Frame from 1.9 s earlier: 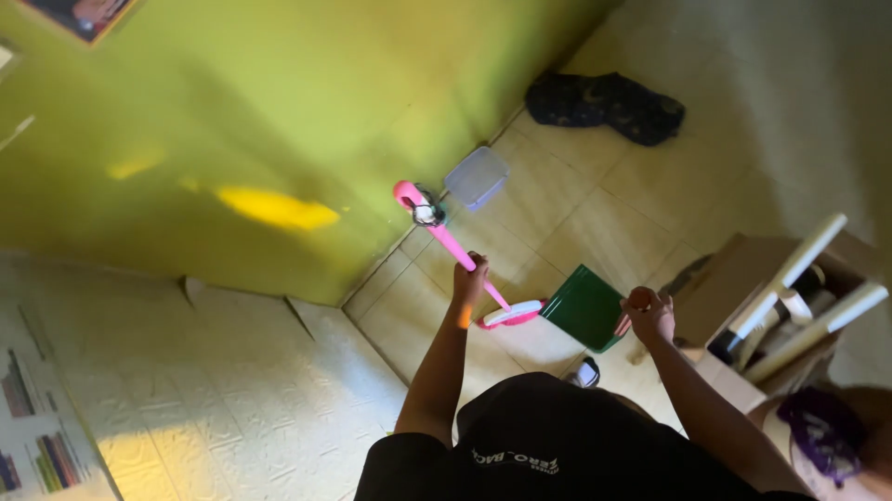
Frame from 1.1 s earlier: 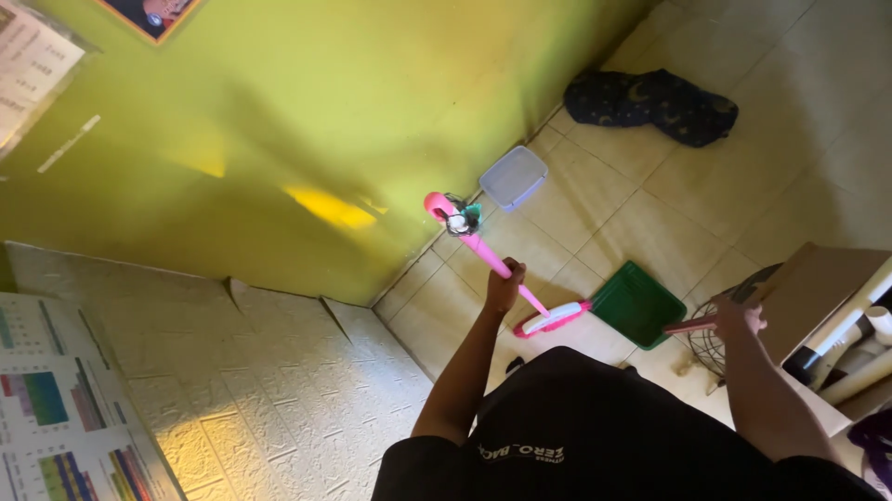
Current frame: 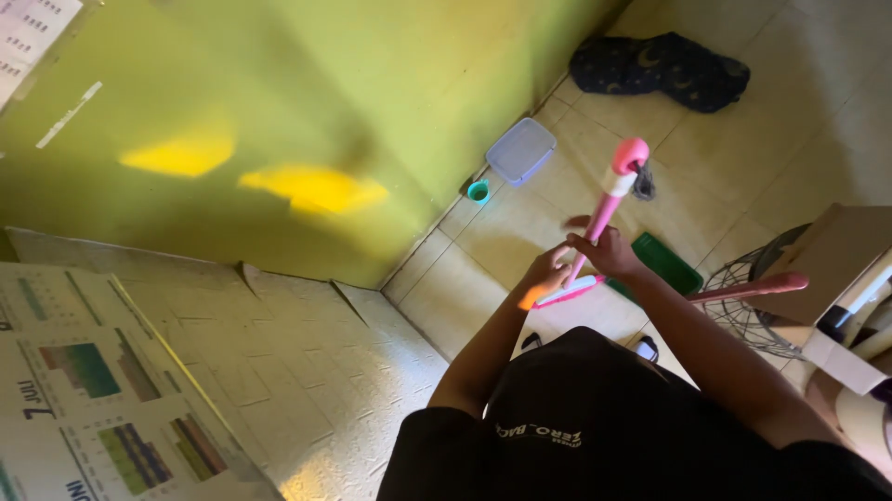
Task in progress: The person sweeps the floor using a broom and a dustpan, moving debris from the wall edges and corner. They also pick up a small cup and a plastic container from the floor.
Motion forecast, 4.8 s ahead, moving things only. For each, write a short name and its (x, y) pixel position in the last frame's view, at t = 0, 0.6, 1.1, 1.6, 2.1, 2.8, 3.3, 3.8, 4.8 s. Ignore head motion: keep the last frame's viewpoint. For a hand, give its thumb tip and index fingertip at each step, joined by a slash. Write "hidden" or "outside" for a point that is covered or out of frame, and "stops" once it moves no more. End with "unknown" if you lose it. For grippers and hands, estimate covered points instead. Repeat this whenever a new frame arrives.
pink broom: (591, 239) (616, 231) (596, 182) (577, 123) (565, 120) (610, 148) (642, 155) (642, 235) (636, 403)
left hand: (569, 264)/(570, 240) (463, 262)/(468, 262) (471, 238)/(476, 240) (452, 194)/(455, 193) (423, 165)/(428, 166) (451, 148)/(455, 149) (503, 109)/(504, 107) (534, 141)/(538, 143) (590, 237)/(593, 239)
right hand: (575, 240)/(577, 224) (578, 241)/(578, 244) (562, 201)/(563, 204) (555, 124)/(561, 139) (549, 112)/(551, 124) (583, 142)/(588, 147) (612, 143)/(613, 156) (640, 202)/(628, 218) (636, 360)/(618, 376)

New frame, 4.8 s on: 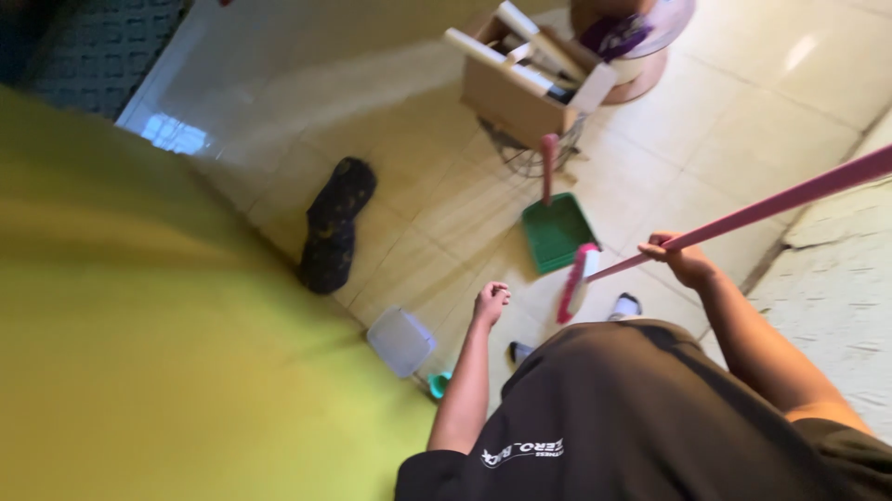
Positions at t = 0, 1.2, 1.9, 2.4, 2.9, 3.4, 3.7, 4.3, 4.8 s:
pink broom: (686, 241) (731, 87) (644, 43) (621, 32) (615, 8) (602, 104) stops
left hand: (508, 285)/(509, 281) (564, 172)/(566, 169) (550, 149)/(550, 145) (564, 160)/(561, 156) (558, 143)/(556, 139) (545, 152)/(514, 133) (559, 168)/(519, 147) (551, 273)/(505, 274) (532, 370)/(489, 385)
right hand: (639, 241)/(657, 257) (688, 96)/(702, 107) (612, 72)/(627, 76) (608, 64)/(612, 58) (609, 40)/(607, 20) (645, 58)/(654, 7) (667, 66)/(674, 6) (627, 107)/(606, 67) (588, 190)/(559, 156)

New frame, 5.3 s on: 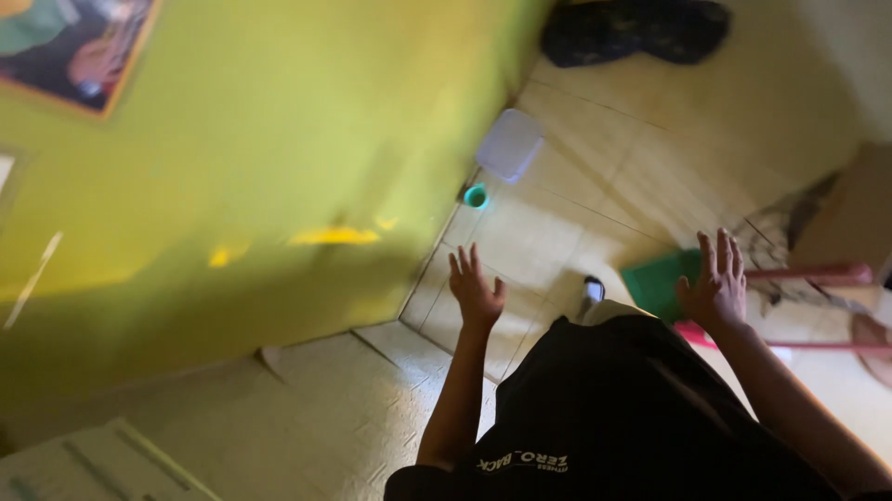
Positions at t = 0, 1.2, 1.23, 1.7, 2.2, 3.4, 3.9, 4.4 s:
small green cup: (475, 198) (475, 198) (475, 198) (475, 198) (479, 213) (481, 237) (498, 224) (512, 192)
clear plastic container: (510, 145) (510, 145) (510, 145) (510, 145) (507, 162) (538, 189) (555, 183) (597, 148)
left hand: (499, 279)/(471, 244) (491, 197)/(483, 176) (491, 199)/(483, 179) (483, 215)/(475, 209) (478, 222)/(469, 222) (474, 247)/(470, 241) (490, 233)/(486, 227) (500, 188)/(501, 184)
right hand: (679, 281)/(701, 234) (555, 186)/(565, 170) (553, 187)/(563, 173) (530, 197)/(534, 192) (523, 182)/(531, 181) (564, 224)/(570, 208) (580, 217)/(587, 208) (623, 191)/(628, 175)

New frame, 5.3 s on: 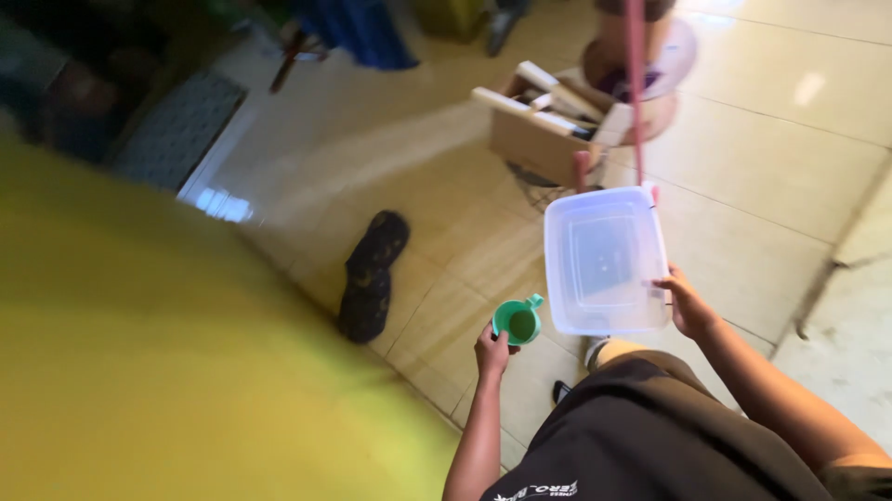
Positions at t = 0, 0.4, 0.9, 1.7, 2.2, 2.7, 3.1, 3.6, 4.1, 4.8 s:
small green cup: (517, 323) (598, 287) (673, 233) (697, 125) (702, 107) (738, 50) (711, 38) (688, 6) (696, 34) (697, 32)
clear plastic container: (606, 260) (755, 239) (823, 184) outside outside outside outside outside outside (704, 18)
left hand: (504, 330)/(505, 319) (586, 289)/(585, 279) (659, 233)/(655, 218) (683, 129)/(678, 115) (692, 107)/(680, 95) (730, 53)/(711, 47) (707, 38)/(690, 40) (683, 10)/(672, 11) (691, 49)/(671, 54) (697, 49)/(680, 50)
right hand: (654, 280)/(651, 260) (774, 269)/(756, 264) (840, 221)/(827, 219) outside/(885, 85) outside outside outside outside outside (723, 70)/(720, 76)

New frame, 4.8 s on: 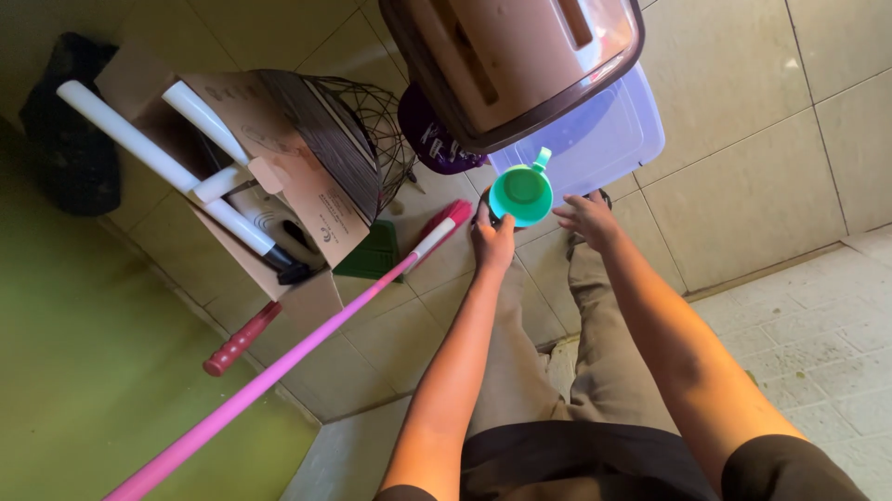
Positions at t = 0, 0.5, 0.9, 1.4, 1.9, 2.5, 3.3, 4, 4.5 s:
small green cup: (521, 195) (516, 178) (508, 171) (509, 161) (525, 148) (527, 139) stops
clear plastic container: (585, 132) (585, 136) (581, 132) (577, 124) (560, 117) stops
left hand: (508, 215)/(498, 186) (503, 197)/(492, 167) (495, 188)/(483, 159) (497, 180)/(483, 150) (511, 167)/(494, 140) (520, 159)/(497, 143) (466, 321)/(409, 284) (393, 459)/(282, 492) outside
right hand: (568, 199)/(575, 184) (593, 182)/(598, 165) (584, 175)/(600, 158) (581, 171)/(591, 154) (585, 180)/(597, 171) (581, 191)/(596, 175) (645, 287)/(703, 220) (690, 315)/(728, 229) (576, 341)/(538, 291)

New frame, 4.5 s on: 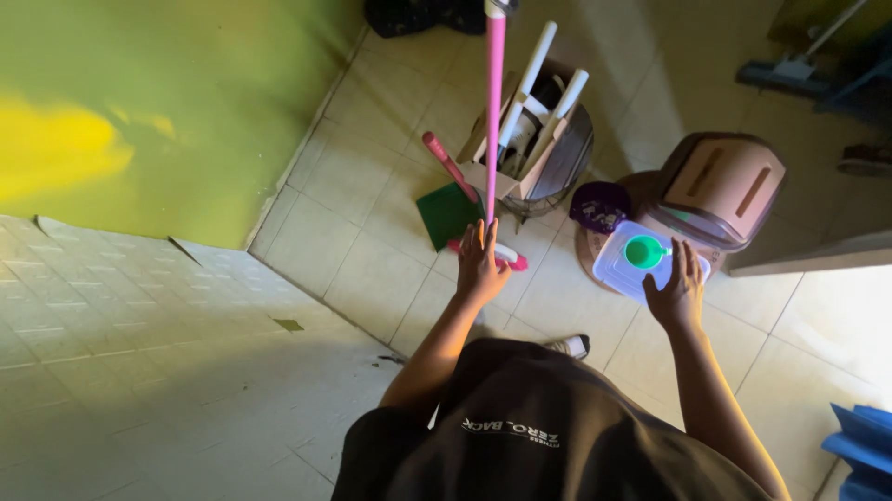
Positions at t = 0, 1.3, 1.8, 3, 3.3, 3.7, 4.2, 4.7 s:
pink broom: (493, 139) (493, 139) (493, 139) (381, 184) (303, 213) (232, 197) (178, 153) (136, 120)
left hand: (506, 264)/(495, 220) (401, 256)/(383, 222) (388, 229)/(365, 199) (381, 243)/(376, 212) (344, 238)/(344, 238) (304, 229)/(303, 227) (239, 177)/(236, 175) (198, 145)/(185, 141)
right hand: (648, 278)/(676, 240) (513, 250)/(529, 214) (505, 160)/(512, 136) (386, 199)/(395, 204) (281, 195)/(292, 198) (184, 142)/(189, 137) (174, 100)/(185, 103) (128, 88)/(131, 88)

